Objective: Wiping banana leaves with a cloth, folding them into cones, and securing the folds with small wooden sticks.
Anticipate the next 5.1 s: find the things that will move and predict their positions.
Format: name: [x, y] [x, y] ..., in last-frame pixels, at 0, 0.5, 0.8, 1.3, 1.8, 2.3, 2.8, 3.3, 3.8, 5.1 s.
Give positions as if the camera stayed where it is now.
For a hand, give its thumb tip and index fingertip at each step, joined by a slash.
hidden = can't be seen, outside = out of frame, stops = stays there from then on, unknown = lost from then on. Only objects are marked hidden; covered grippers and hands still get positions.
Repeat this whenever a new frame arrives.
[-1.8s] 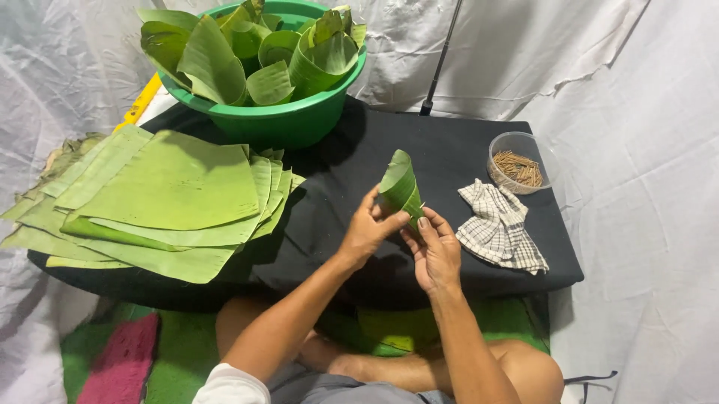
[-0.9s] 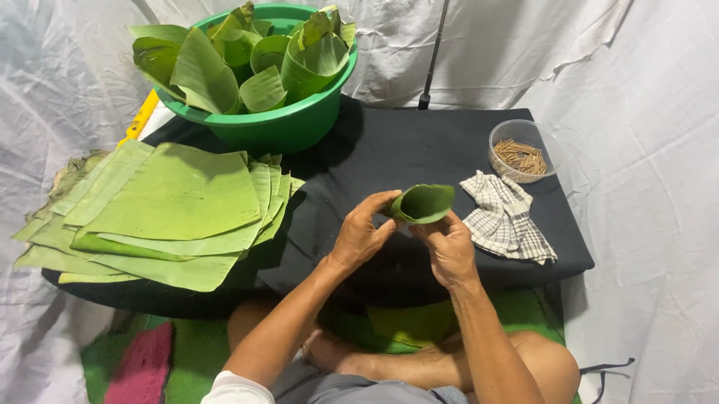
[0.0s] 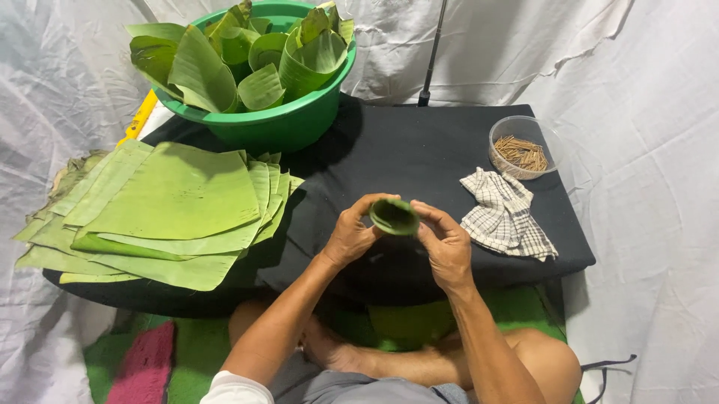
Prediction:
banana leaf cone: [394, 217] [403, 195] [393, 179] [294, 48] [259, 41] [258, 64] [256, 81] stops
banana leaf sheet: [182, 192] [182, 192] [182, 192] [182, 192] [182, 192] [182, 192] [182, 192] [177, 182] [273, 181] [405, 202]
left hand: [396, 224]/[392, 199] [399, 220]/[392, 193] [382, 212]/[372, 178] [285, 95]/[254, 27] [243, 79]/[240, 32] [246, 92]/[248, 73] [143, 162]/[148, 140] [125, 191]/[115, 163] [220, 182]/[210, 145] [347, 212]/[349, 195]
right hand: [412, 225]/[414, 210] [409, 219]/[414, 207] [389, 212]/[394, 191] [301, 96]/[306, 73] [270, 76]/[270, 59] [281, 95]/[284, 77] [244, 175]/[254, 159] [251, 175]/[258, 159] [367, 175]/[368, 161] [488, 220]/[496, 203]

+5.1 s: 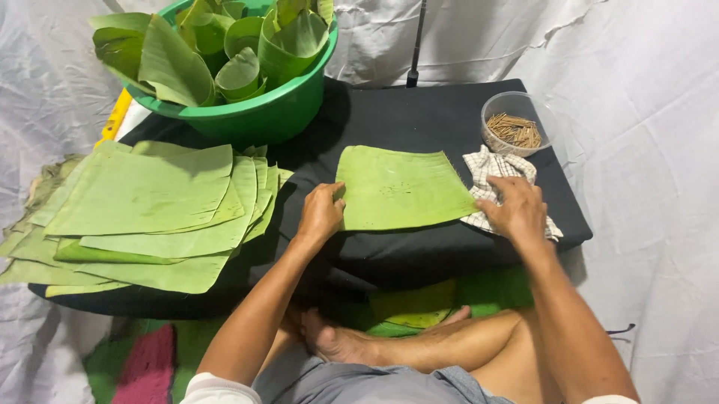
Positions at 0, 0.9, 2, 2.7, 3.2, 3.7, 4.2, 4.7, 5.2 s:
banana leaf sheet: [401, 190] [438, 171] [438, 171] [438, 171] [438, 171] [438, 171] [438, 171] [438, 171] [437, 185]
white checkered cloth: [503, 189] [388, 185] [394, 180] [463, 168] [394, 200] [468, 191] [426, 199] [500, 197] [556, 209]
left hand: [341, 203]/[342, 184] [367, 214]/[359, 188] [364, 212]/[359, 189] [368, 211]/[360, 188] [363, 215]/[361, 192] [368, 211]/[362, 189] [367, 211]/[361, 189] [368, 212]/[361, 189] [371, 175]/[355, 152]
right hand: [485, 201]/[493, 182] [367, 186]/[366, 173] [378, 170]/[370, 158] [446, 159]/[444, 145] [372, 200]/[370, 183] [449, 188]/[449, 172] [406, 196]/[400, 182] [485, 191]/[478, 177] [470, 172]/[474, 149]

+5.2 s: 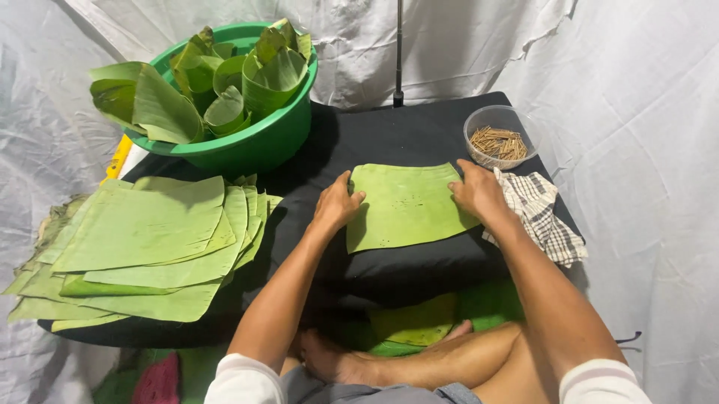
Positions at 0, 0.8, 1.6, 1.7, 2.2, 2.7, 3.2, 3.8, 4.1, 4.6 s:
banana leaf sheet: [409, 205] [384, 176] [391, 206] [386, 201] stops
white checkered cloth: [537, 214] [537, 214] [522, 212] [516, 206] [377, 210] [457, 197] [373, 194] [442, 178] [382, 182] [433, 172]
left hand: [360, 196]/[345, 175] [334, 201]/[343, 198] [344, 229]/[352, 227] [343, 230]/[351, 228] [341, 232]/[347, 232] stops
right hand: [456, 188]/[459, 165] [467, 192]/[458, 186] [508, 215]/[517, 196] [516, 207]/[521, 193] [362, 215]/[363, 196] [445, 199]/[449, 182] [366, 190]/[362, 178] [436, 177]/[436, 165] [381, 179]/[374, 171] [425, 175]/[425, 159]

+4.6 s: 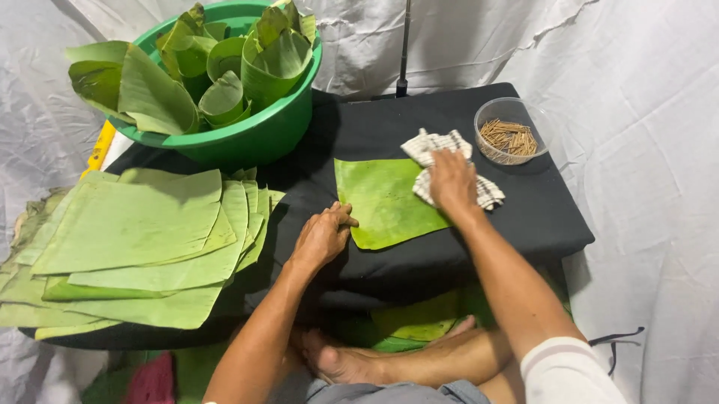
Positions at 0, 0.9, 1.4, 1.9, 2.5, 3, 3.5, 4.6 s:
banana leaf sheet: [393, 201] [393, 201] [393, 201] [406, 195] [471, 141] [455, 182] [389, 196] [383, 195]
white checkered cloth: [449, 169] [478, 198] [555, 230] [555, 230] [555, 230] [555, 230] [555, 230] [394, 180]
left hand: [344, 231]/[357, 226] [345, 232]/[356, 227] [348, 223]/[362, 216] [351, 224]/[360, 214] [364, 194]/[342, 189] [371, 199]/[344, 197] [337, 212]/[330, 186] [336, 220]/[334, 196]
right hand: [433, 168]/[434, 152] [458, 195]/[461, 176] [380, 250]/[385, 211] [400, 235]/[388, 218] [462, 191]/[460, 185] [433, 213]/[427, 218] [484, 208]/[493, 190] [376, 192]/[378, 170]

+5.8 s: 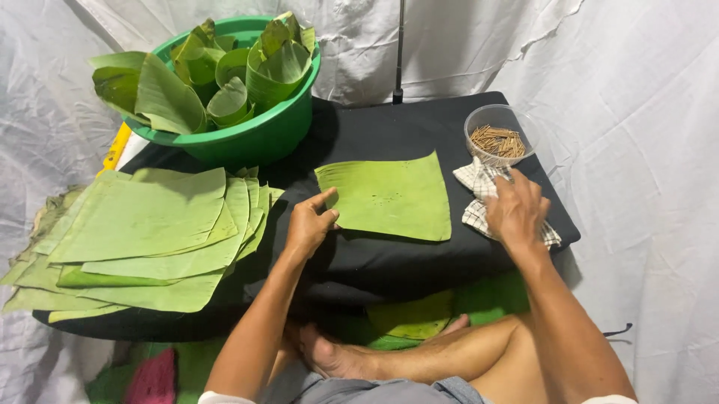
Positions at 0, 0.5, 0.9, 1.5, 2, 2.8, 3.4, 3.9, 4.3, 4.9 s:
banana leaf sheet: [389, 198] [400, 204] [405, 209] [396, 215] [395, 222] [403, 209] [417, 222] [414, 254] [414, 186] [408, 189]
left hand: [333, 214]/[333, 188] [339, 221]/[330, 195] [392, 209]/[392, 199] [377, 181]/[378, 173] [384, 198]/[398, 189] [373, 198]/[387, 184] [385, 234]/[398, 221] [387, 248]/[406, 242] [400, 198]/[398, 179] [397, 209]/[400, 197]
right hand: [488, 195]/[493, 178] [455, 191]/[457, 174] [444, 217]/[446, 183] [432, 222]/[417, 213] [440, 222]/[426, 203] [435, 219]/[431, 211] [453, 213]/[467, 225] [473, 205]/[483, 187] [419, 245]/[431, 188] [425, 218]/[415, 209]

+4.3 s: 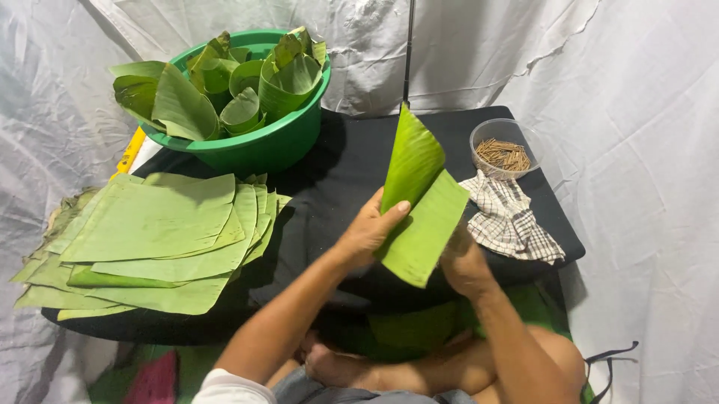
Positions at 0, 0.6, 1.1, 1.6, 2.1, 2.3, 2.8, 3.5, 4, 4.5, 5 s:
banana leaf sheet: [419, 196] [414, 199] [402, 219] [402, 218] [393, 219] [395, 223] [383, 208] [404, 196] [444, 168] stops
left hand: [406, 207]/[404, 189] [402, 218]/[406, 206] [406, 216]/[387, 156] [400, 219]/[377, 163] [409, 234]/[396, 213] [406, 251]/[391, 220] [393, 222]/[375, 203] [414, 210]/[394, 194] [456, 176]/[432, 164] [455, 176]/[432, 165] [456, 180]/[433, 170]
right hand: [423, 254]/[436, 199] [429, 229]/[419, 219] [428, 232]/[421, 217] [423, 233]/[418, 215] [411, 238]/[416, 216] [412, 237]/[414, 220] [439, 218]/[425, 217] [437, 221]/[442, 201] [519, 155]/[511, 149] [500, 159]/[497, 157] [496, 157]/[494, 159]

